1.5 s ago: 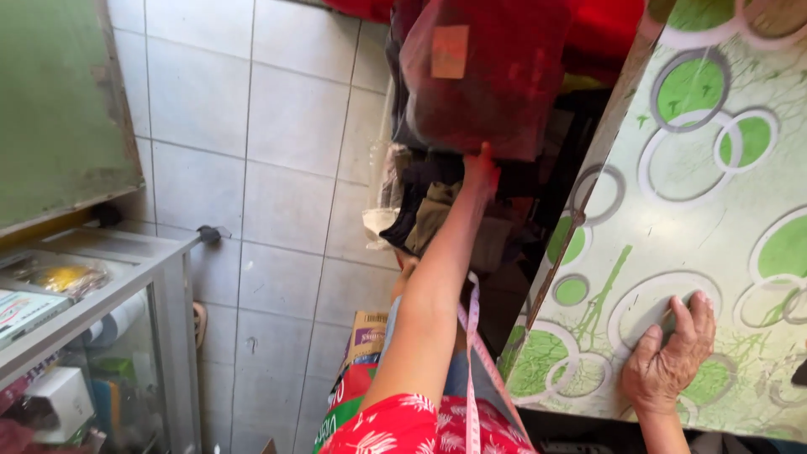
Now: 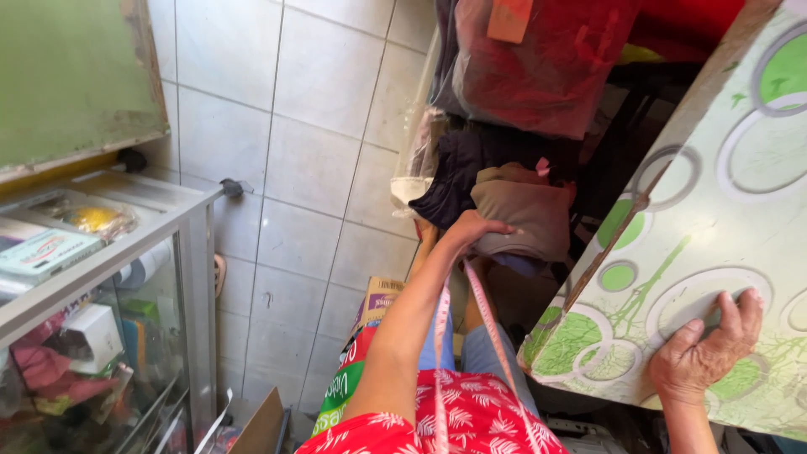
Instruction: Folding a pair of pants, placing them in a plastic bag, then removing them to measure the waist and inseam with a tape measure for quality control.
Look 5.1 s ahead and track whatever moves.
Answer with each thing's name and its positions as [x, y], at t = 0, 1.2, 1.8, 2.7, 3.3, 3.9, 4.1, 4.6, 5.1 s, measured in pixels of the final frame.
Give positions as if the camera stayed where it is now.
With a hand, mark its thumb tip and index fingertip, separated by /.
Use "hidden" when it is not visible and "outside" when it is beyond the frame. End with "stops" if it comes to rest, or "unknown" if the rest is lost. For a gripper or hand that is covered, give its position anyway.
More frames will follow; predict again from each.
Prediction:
folded tan garment: [523, 214] [556, 50] stops
folded navy garment: [460, 170] [507, 181] [495, 184] [509, 184] [507, 199] [375, 259] [367, 268] [352, 296] [350, 343]
olive-brown pants: [410, 192] [410, 192] [410, 192] [410, 192] [410, 192] [410, 192] [410, 192] [497, 175] [417, 214]
left hand: [512, 229]/[504, 219] [468, 141]/[419, 129] [488, 216]/[471, 210] [484, 188]/[475, 123] [468, 222]/[474, 211] [366, 292]/[353, 276] [355, 302]/[345, 284] [342, 330]/[330, 312] [345, 318]/[340, 307]
right hand: [701, 322]/[728, 295] [708, 321]/[731, 295] [697, 330]/[720, 302] [698, 321]/[723, 295] [685, 326]/[725, 303] [454, 230]/[464, 221] [475, 222]/[470, 226] [477, 205]/[483, 203] [436, 291]/[451, 250]

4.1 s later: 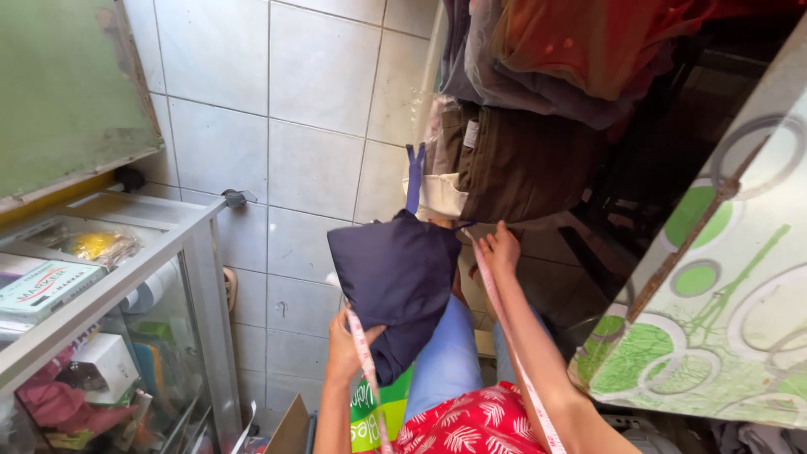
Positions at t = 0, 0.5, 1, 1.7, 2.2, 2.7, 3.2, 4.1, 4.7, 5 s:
folded navy garment: [393, 284] [380, 315] [383, 364] [539, 212] [575, 281] stops
olive-brown pants: [517, 164] [533, 181] hidden hidden hidden outside outside hidden outside outside
left hand: [385, 324]/[372, 305] [374, 356]/[358, 336] [378, 346]/[371, 334] [494, 227]/[480, 183] outside outside outside outside outside outside
right hand: [503, 221]/[497, 225] [510, 204]/[516, 201] [504, 334]/[514, 279] outside outside outside outside outside outside outside

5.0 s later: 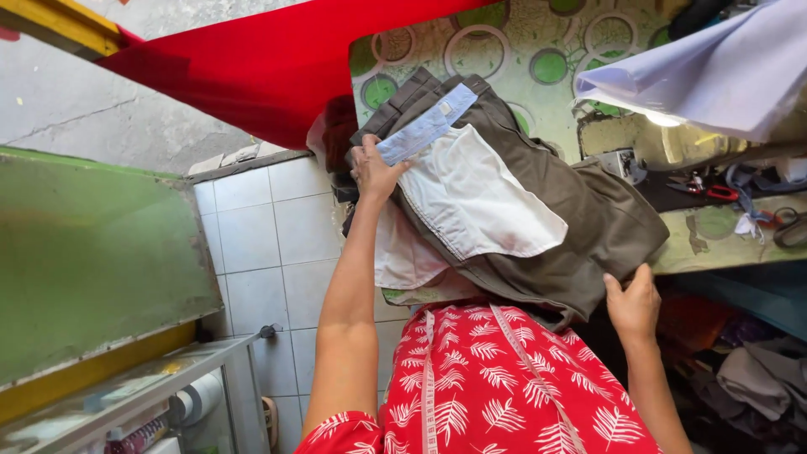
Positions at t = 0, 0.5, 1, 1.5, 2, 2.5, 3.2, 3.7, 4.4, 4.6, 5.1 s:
olive-brown pants: [504, 202] [502, 206] [528, 219] [527, 222] [524, 223] [511, 250] [499, 257] [503, 253] [512, 232] stops
left hand: [409, 162]/[379, 141] [532, 244]/[532, 241] [410, 179]/[410, 169] [385, 165]/[376, 166] [395, 164]/[392, 153] [437, 233]/[464, 232] [441, 292]/[447, 278] [392, 234]/[373, 238] [373, 189]/[379, 193] [373, 186]/[380, 191] [373, 219]/[376, 200]
right hand: [607, 278]/[631, 271] [546, 217]/[540, 199] [585, 286]/[595, 268] [587, 295]/[602, 279] [583, 294]/[600, 286] [470, 215]/[428, 205] [469, 211]/[451, 221] [549, 140]/[541, 147] [443, 201]/[436, 175] [421, 247]/[428, 225] [442, 256]/[440, 245]

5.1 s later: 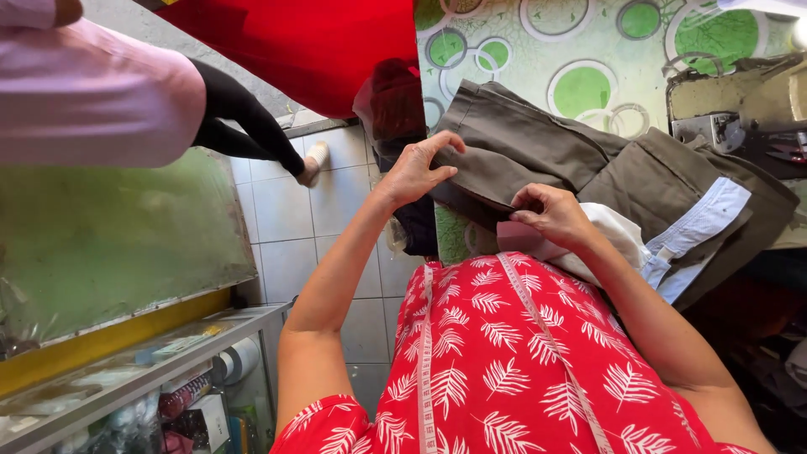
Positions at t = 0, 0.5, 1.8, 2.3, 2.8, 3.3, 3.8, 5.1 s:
olive-brown pants: [605, 189] [607, 185] [616, 179] [618, 186] [624, 200] [632, 200] [617, 201] [632, 190]
left hand: [455, 173]/[463, 151] [437, 182]/[420, 149] [488, 104]/[464, 101] [505, 111]/[499, 104] [527, 116]/[521, 109] [520, 89]/[524, 91] [513, 111]/[522, 105] [664, 103]/[689, 66]
right hand: [515, 218]/[514, 207] [515, 207]/[513, 197] [512, 115]/[512, 103] [505, 118]/[506, 95] [525, 117]/[526, 106] [559, 132]/[564, 122] [637, 163]/[639, 156] [605, 226]/[631, 219]

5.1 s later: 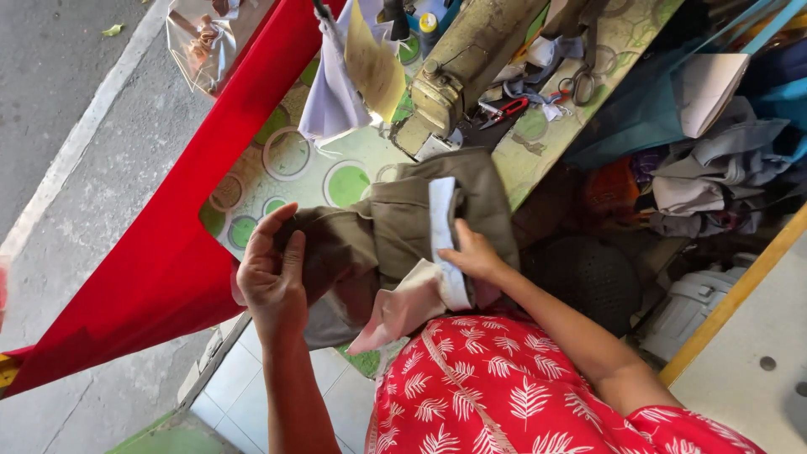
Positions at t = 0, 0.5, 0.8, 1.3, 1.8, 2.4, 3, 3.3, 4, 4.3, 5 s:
olive-brown pants: [397, 240] [373, 226] [368, 222] [356, 225] [344, 235] [358, 230] [355, 225] [358, 230] [350, 233] [346, 241] [351, 246]
red thread snips: [506, 111] [506, 111] [506, 111] [510, 121] [514, 133] [513, 138] stops
left hand: [299, 232]/[288, 206] [348, 274]/[305, 245] [351, 277]/[303, 256] [339, 279]/[290, 269] [337, 282]/[287, 272] [319, 288]/[318, 284] [364, 272]/[330, 252] [349, 266]/[338, 252] [313, 277]/[260, 259] [311, 280]/[279, 263] [320, 287]/[296, 272]
right hand: [436, 252]/[452, 228] [462, 212]/[462, 196] [493, 128]/[484, 115] [485, 116]/[490, 106] [492, 111]/[513, 111] [507, 116]/[501, 111] [492, 118]/[492, 114] [485, 123]/[487, 109] [480, 124]/[476, 100] [477, 126]/[490, 109] [481, 125]/[485, 119]

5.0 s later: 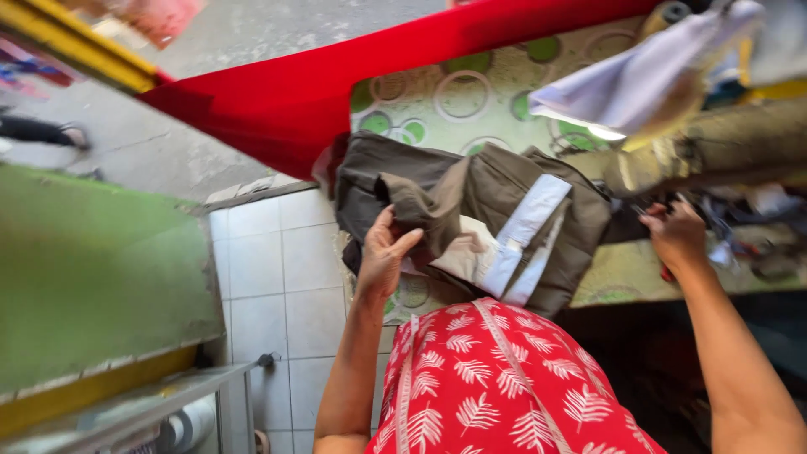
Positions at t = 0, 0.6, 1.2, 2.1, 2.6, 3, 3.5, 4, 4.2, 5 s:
olive-brown pants: [473, 221] [480, 215] [479, 221] [479, 220] [475, 211] [464, 199] [457, 194] [466, 200] [467, 195] [473, 186]
left hand: [422, 230]/[413, 201] [434, 229]/[423, 201] [432, 230]/[424, 201] [436, 228]/[427, 197] [431, 207]/[435, 189] [419, 161]/[411, 141] [430, 209]/[407, 165] [447, 219]/[442, 208] [453, 209]/[453, 204] [446, 226]/[452, 226]
right hand: [644, 215]/[651, 213] [638, 220]/[654, 212] [608, 246]/[620, 232] [620, 241]/[629, 235] [574, 235]/[576, 234] [446, 186]/[448, 177] [467, 181]/[463, 176] [463, 199]/[463, 197] [472, 196]/[471, 195] [461, 215]/[465, 209]

